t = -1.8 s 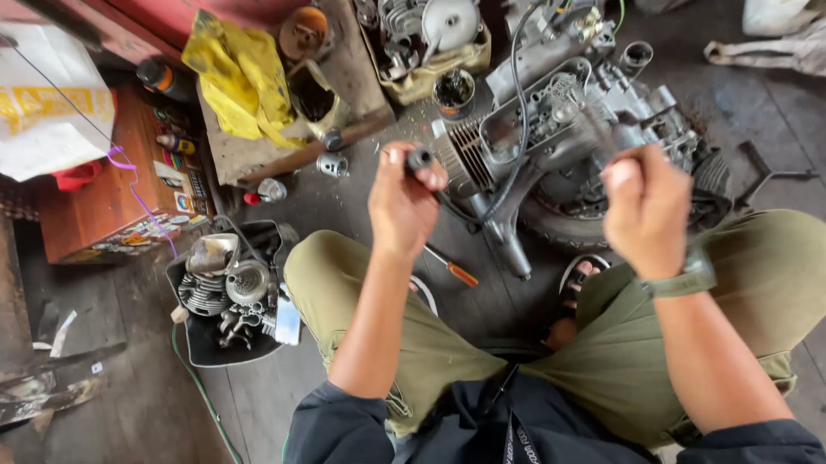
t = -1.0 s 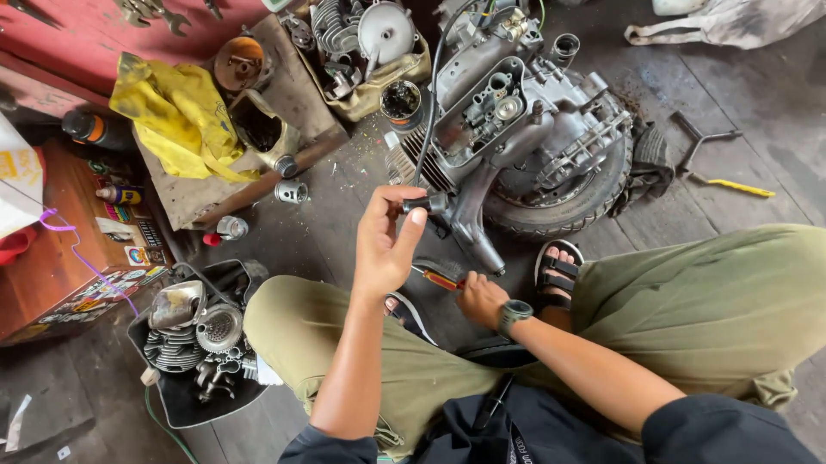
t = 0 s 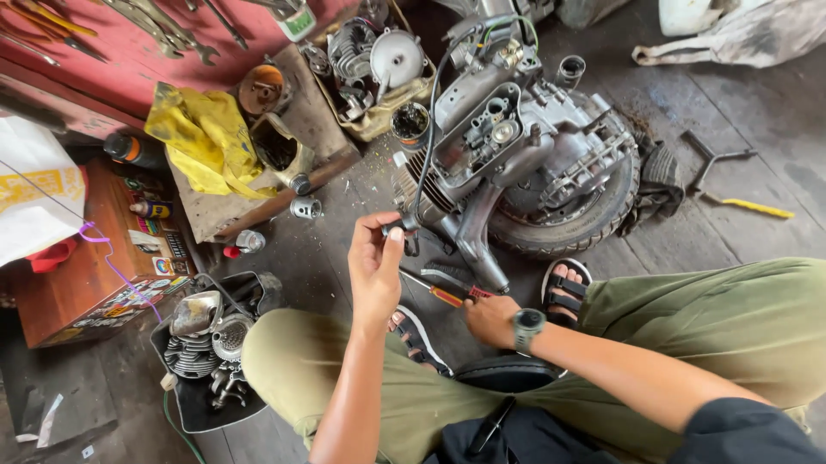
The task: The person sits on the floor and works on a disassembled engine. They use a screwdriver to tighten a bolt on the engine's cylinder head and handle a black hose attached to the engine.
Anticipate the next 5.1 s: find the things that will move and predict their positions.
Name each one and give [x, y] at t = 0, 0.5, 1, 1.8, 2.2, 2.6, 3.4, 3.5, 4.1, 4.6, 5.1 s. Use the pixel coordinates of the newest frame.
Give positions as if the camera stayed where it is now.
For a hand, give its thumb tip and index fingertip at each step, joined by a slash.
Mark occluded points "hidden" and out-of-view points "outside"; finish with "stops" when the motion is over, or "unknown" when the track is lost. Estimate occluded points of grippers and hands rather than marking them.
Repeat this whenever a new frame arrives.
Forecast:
black ignition cable with plug cap: [430, 142] [430, 161] [400, 170] [412, 168] [402, 171] [407, 174] [404, 169] [405, 165] [403, 168] [402, 158] [394, 158]
red-handled metal blade tool: [462, 285] [441, 293] stops
left hand: [392, 233]/[394, 220] [436, 272]/[437, 249] [462, 253]/[433, 232] [447, 241]/[439, 229] [438, 242]/[434, 231] [438, 244]/[437, 234] [448, 246]/[439, 233] [444, 247]/[433, 230] [456, 250]/[441, 230] [453, 245]/[441, 240] [457, 241]/[439, 212]
right hand: [469, 309]/[474, 311] [519, 228]/[521, 217] [480, 239]/[460, 214] [500, 220]/[487, 199] [478, 226]/[468, 207] [477, 234]/[469, 215] [471, 232]/[462, 215] [476, 223]/[470, 210] [474, 239]/[461, 228] [470, 234]/[464, 225] [480, 232]/[485, 210]

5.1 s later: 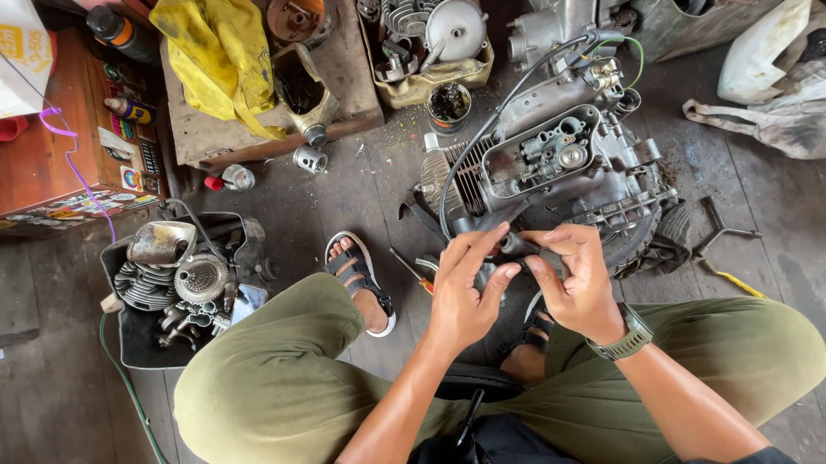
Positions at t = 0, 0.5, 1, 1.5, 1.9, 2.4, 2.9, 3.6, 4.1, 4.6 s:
black ignition cable with plug cap: [467, 152] [478, 162] [471, 155] [433, 144] [428, 146] [434, 145] [444, 142] [443, 117] [454, 118] [446, 130]
left hand: [514, 265]/[503, 228] [514, 280]/[502, 243] [430, 228]/[422, 209] [418, 225]/[406, 202] [470, 245]/[438, 204] [440, 227]/[478, 228] [448, 188]/[441, 181] [435, 143]/[437, 153] [466, 124]/[470, 129] [451, 129]/[460, 145]
right hand: [532, 259]/[547, 239] [533, 254]/[545, 243] [529, 257]/[511, 233] [535, 232]/[521, 217] [489, 258]/[482, 223] [510, 233]/[514, 208] [551, 156]/[557, 137] [499, 266]/[532, 221] [485, 295]/[497, 248] [565, 192]/[581, 153]

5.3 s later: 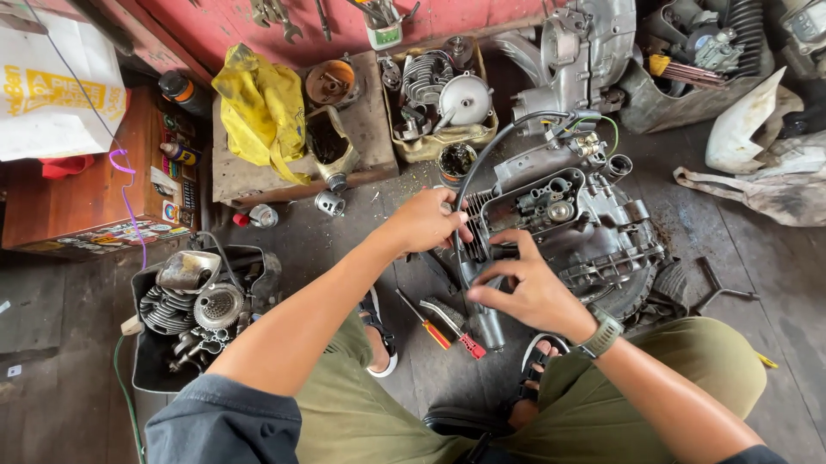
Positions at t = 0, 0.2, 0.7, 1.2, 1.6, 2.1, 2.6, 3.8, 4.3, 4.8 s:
black ignition cable with plug cap: [461, 193] [458, 192] [483, 182] [456, 195] [460, 186] [457, 177] [473, 168] [485, 191] [486, 159] [490, 188]
left hand: [463, 216]/[465, 209] [459, 211]/[463, 204] [490, 189]/[490, 174] [455, 203]/[462, 201] [460, 195]/[464, 187] [453, 156]/[466, 147] [461, 192]/[470, 166] [458, 159]/[433, 105] [479, 143]/[484, 128] [477, 146]/[469, 142]
right hand: [471, 294]/[476, 282] [464, 310]/[465, 304] [453, 334]/[458, 328] [500, 287]/[488, 257] [533, 211]/[536, 189] [535, 195]/[531, 159] [500, 136]/[512, 129] [490, 162]/[494, 148] [502, 168]/[511, 136] [509, 163]/[512, 130]

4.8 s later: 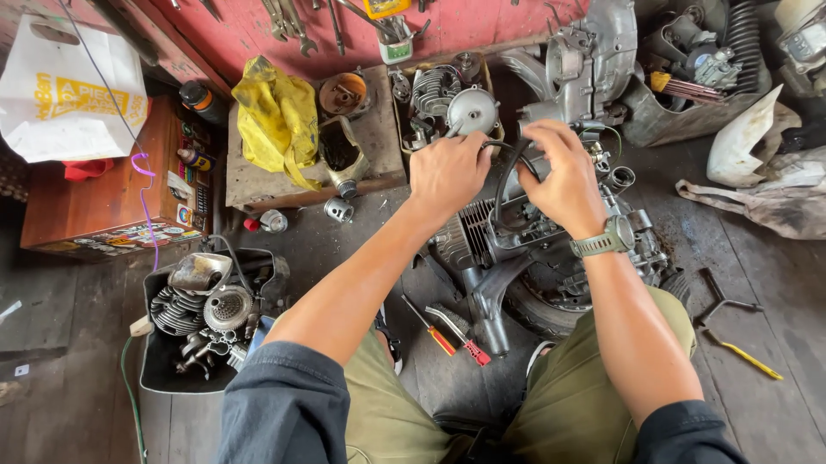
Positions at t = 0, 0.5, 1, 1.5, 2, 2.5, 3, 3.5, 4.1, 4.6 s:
black ignition cable with plug cap: [499, 191] [513, 173] [506, 155] [514, 157] [511, 160] [507, 160] [505, 158] [497, 158] [500, 167] [499, 180]
left hand: [487, 151]/[479, 147] [494, 146]/[488, 153] [489, 140]/[493, 147] [503, 149]/[494, 156] [513, 163]/[503, 156] [507, 168]/[495, 165] [493, 172]/[494, 156] [499, 181]/[486, 153] [503, 202]/[493, 163] [483, 208]/[490, 188]
right hand: [518, 167]/[521, 135] [522, 177]/[514, 128] [515, 175]/[513, 161] [538, 175]/[541, 160] [558, 184]/[559, 170] [552, 195]/[552, 164] [518, 218]/[537, 165] [523, 213]/[535, 155] [528, 204]/[536, 151] [532, 195]/[533, 160]

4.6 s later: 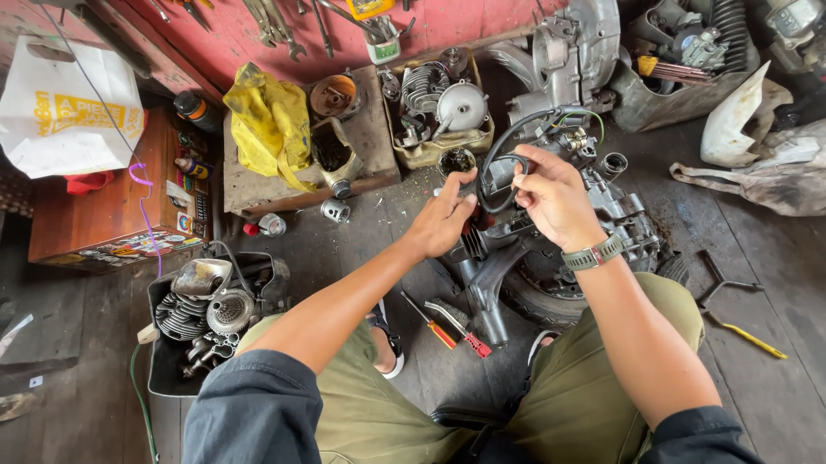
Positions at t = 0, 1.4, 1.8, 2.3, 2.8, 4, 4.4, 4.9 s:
black ignition cable with plug cap: [483, 170] [472, 170] [462, 166] [446, 165] [457, 174] [450, 173] [447, 173] [453, 172]
left hand: [468, 198]/[474, 178] [467, 213]/[463, 170] [462, 226]/[450, 168] [451, 213]/[442, 191] [460, 230]/[449, 176] [450, 221]/[443, 170] [476, 213]/[453, 160] [486, 211]/[464, 164]
right hand: [516, 183]/[515, 149] [476, 211]/[498, 166] [456, 197]/[483, 177] [476, 199]/[474, 167] [466, 206]/[469, 181] [469, 159]/[465, 147] [471, 157]/[476, 157] [480, 163]/[469, 147]

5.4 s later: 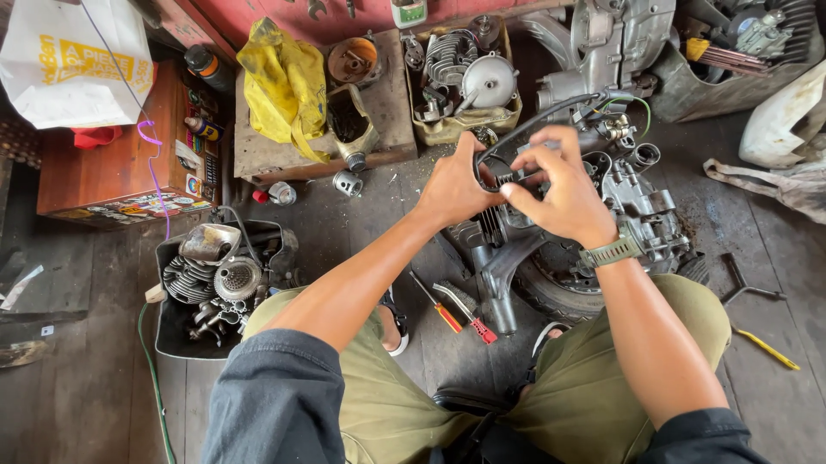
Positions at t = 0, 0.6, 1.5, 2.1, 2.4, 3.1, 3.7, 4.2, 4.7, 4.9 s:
black ignition cable with plug cap: [481, 157] [484, 150] [483, 149] [479, 152] [479, 152] [464, 152] [467, 155] [469, 159] [469, 172] [468, 171]
left hand: [512, 198]/[484, 160] [495, 206]/[471, 139] [486, 186]/[478, 145] [480, 182]/[478, 146] [476, 185]/[470, 149] [463, 214]/[452, 183] [431, 211]/[432, 197] [439, 220]/[441, 200] [462, 199]/[457, 207] [454, 204]/[450, 215]
right hand: [509, 189]/[519, 168] [495, 187]/[501, 184] [468, 206]/[476, 175] [478, 209]/[475, 194] [471, 216]/[470, 201] [461, 233]/[447, 199] [518, 212]/[497, 180] [495, 175]/[476, 151] [486, 162]/[482, 162] [484, 160]/[484, 162]

